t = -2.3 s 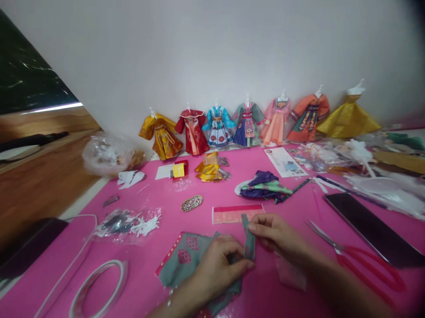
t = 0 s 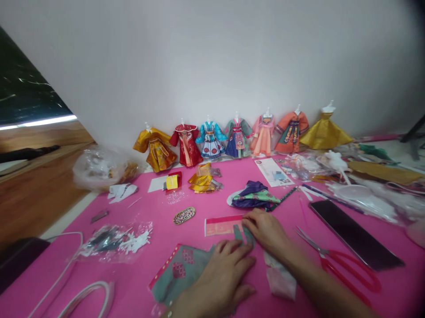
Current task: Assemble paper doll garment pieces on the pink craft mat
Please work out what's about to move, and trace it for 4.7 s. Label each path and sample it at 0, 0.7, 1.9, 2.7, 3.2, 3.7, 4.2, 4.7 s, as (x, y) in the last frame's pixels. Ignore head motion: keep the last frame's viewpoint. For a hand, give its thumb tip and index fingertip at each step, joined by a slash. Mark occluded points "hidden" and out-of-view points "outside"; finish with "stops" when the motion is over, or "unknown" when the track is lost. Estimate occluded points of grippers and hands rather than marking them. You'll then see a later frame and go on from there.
sheer pink fabric panel: (281, 281) (281, 281) (281, 281) (273, 265) (253, 275) (256, 280) (259, 282) (262, 283)
left hand: (257, 294)/(260, 263) (255, 291)/(259, 264) (199, 223)/(208, 231) (246, 279)/(249, 281) (253, 287)/(246, 276) (256, 304)/(249, 295) (256, 310)/(254, 302) (249, 286)/(254, 284)
right hand: (246, 219)/(243, 221) (251, 236)/(244, 225) (255, 228)/(252, 232) (277, 263)/(281, 280) (253, 273)/(263, 280) (264, 263)/(268, 248) (295, 277)/(309, 277) (255, 252)/(254, 253)

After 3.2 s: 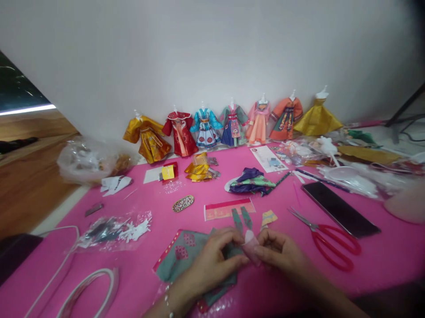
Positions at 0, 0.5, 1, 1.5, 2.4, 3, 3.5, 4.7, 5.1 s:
sheer pink fabric panel: (252, 249) (254, 254) (257, 256) stops
yellow patterned fabric belt: (269, 219) (269, 219) (269, 219) (270, 223) (271, 229) (251, 264) (250, 241) (244, 228) (245, 228)
left hand: (253, 259)/(246, 251) (255, 274)/(248, 267) (255, 278)/(253, 272) (249, 259)/(253, 257) (261, 301)/(273, 277) (254, 283)/(257, 238) (243, 244)/(238, 242) (223, 229)/(221, 220) (225, 229)/(223, 221)
right hand: (253, 247)/(260, 253) (262, 238)/(265, 226) (290, 246)/(302, 246) (253, 230)/(252, 232) (276, 239)/(273, 235) (266, 263)/(274, 267) (261, 237)/(259, 229) (264, 219)/(262, 214) (266, 220)/(263, 216)

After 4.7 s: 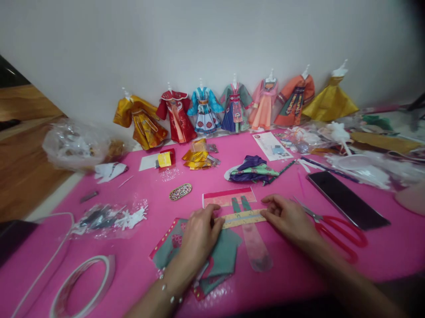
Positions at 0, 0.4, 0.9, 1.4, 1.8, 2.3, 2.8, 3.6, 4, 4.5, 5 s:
small gray-green fabric strip: (246, 204) (246, 204) (246, 204) (246, 204) (246, 204) (247, 203) (270, 218) (267, 231) stops
small gray-green fabric strip: (236, 206) (236, 206) (236, 206) (236, 206) (236, 206) (236, 206) (236, 206) (236, 206) (236, 206) (238, 200) (244, 245)
left hand: (220, 218)/(220, 210) (223, 219)/(222, 211) (227, 220)/(226, 214) (250, 257)/(257, 236) (251, 260)/(255, 241) (250, 261)/(253, 241) (251, 262)/(253, 242) (251, 266)/(254, 242) (250, 264)/(253, 242) (249, 263)/(253, 242) (237, 251)/(235, 245)
right hand: (264, 209)/(262, 204) (267, 210)/(264, 205) (268, 211)/(263, 206) (267, 209)/(264, 207) (258, 200)/(255, 203) (249, 194)/(250, 199) (267, 208)/(271, 216) (265, 217)/(267, 220) (246, 200)/(245, 203) (238, 189)/(238, 194) (242, 230)/(246, 233)

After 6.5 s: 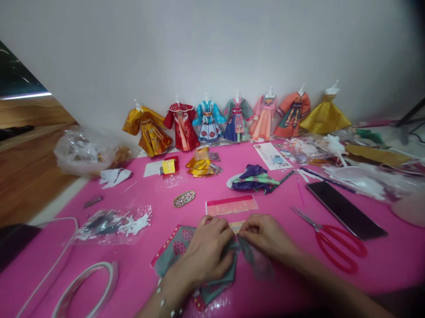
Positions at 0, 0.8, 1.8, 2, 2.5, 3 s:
left hand: (229, 252)/(231, 246) (232, 252)/(231, 246) (227, 244)/(230, 245) (237, 241)/(235, 245) (247, 257)/(249, 251) (243, 256)/(245, 248)
right hand: (241, 232)/(241, 238) (243, 246)/(244, 252) (255, 221)/(250, 219) (273, 225)/(270, 227) (272, 234)/(262, 229) (273, 238)/(263, 227)

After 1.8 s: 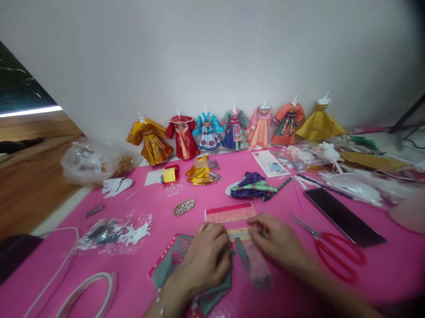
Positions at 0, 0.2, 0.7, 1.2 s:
left hand: (226, 253)/(229, 253) (235, 250)/(234, 254) (246, 266)/(248, 260) (242, 265)/(245, 257)
right hand: (254, 229)/(249, 226) (272, 233)/(269, 235) (271, 243)/(261, 237) (272, 247)/(263, 235)

